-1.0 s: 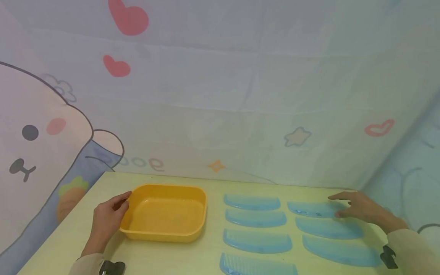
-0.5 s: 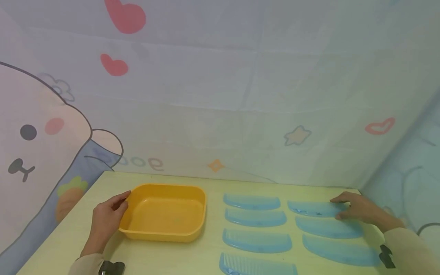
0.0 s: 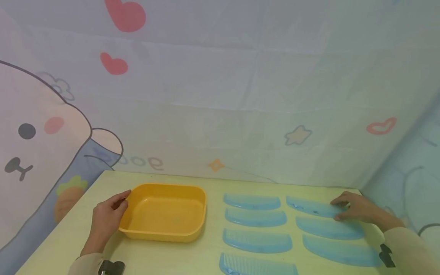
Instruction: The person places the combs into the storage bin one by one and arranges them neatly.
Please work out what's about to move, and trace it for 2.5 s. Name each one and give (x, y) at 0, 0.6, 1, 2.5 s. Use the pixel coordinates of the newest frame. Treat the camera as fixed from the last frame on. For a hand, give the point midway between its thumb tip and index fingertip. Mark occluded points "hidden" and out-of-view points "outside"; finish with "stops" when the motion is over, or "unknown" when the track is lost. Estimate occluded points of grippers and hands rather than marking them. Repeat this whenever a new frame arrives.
translucent blue comb: (316, 207) (315, 203) (315, 203) (275, 188)
right hand: (324, 207) (323, 206) (323, 206) (283, 193)

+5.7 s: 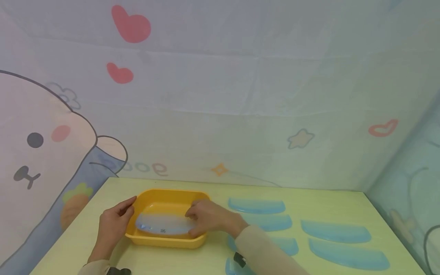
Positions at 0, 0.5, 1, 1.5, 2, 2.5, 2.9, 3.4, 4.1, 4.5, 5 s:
right hand: (189, 221) (187, 224) (187, 226) (188, 228) (188, 229) (185, 224) (188, 215) (205, 206) (240, 200) (255, 201) (279, 202)

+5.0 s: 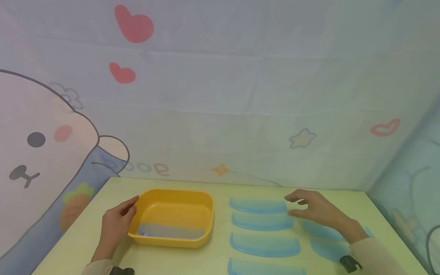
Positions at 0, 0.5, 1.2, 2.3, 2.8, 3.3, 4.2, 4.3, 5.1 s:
translucent blue comb: (330, 231) (330, 231) (330, 231) (335, 227) (334, 226) (332, 224) (296, 204) (287, 202) (231, 201)
right hand: (280, 201) (302, 204) (330, 215) (344, 226) (341, 227) (340, 225) (301, 206) (293, 204) (243, 201)

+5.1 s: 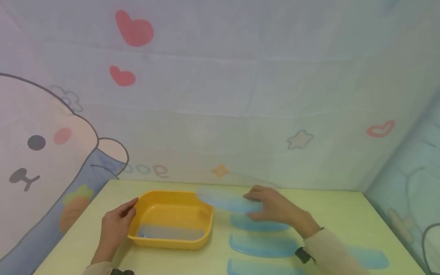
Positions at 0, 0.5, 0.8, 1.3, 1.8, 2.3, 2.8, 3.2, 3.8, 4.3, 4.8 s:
translucent blue comb: (230, 202) (204, 204) (191, 209) (175, 220) (172, 227) (170, 232) stops
right hand: (242, 202) (222, 204) (211, 208) (195, 217) (195, 226) (190, 229) (190, 229) (189, 230) (188, 222) (203, 208) (227, 203)

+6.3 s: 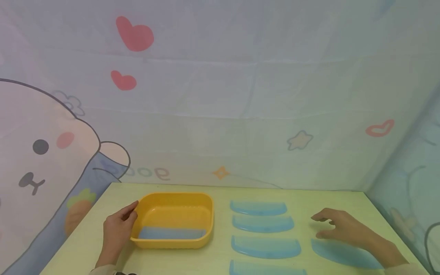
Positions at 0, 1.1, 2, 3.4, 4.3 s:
translucent blue comb: (346, 254) (346, 254) (345, 248) (339, 238) (319, 223)
right hand: (306, 221) (347, 242) (350, 245) (346, 239) (322, 224)

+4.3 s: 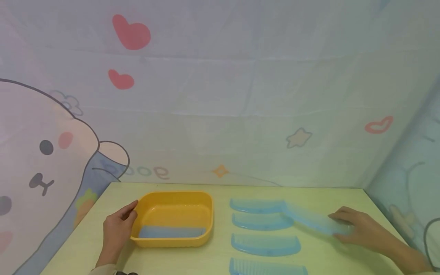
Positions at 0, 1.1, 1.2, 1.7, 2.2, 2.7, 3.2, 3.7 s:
translucent blue comb: (318, 221) (269, 211) (265, 211) (250, 209) (233, 211) (210, 210) (192, 212) (177, 218)
right hand: (322, 221) (278, 211) (275, 210) (259, 209) (243, 210) (223, 209) (207, 211) (195, 215)

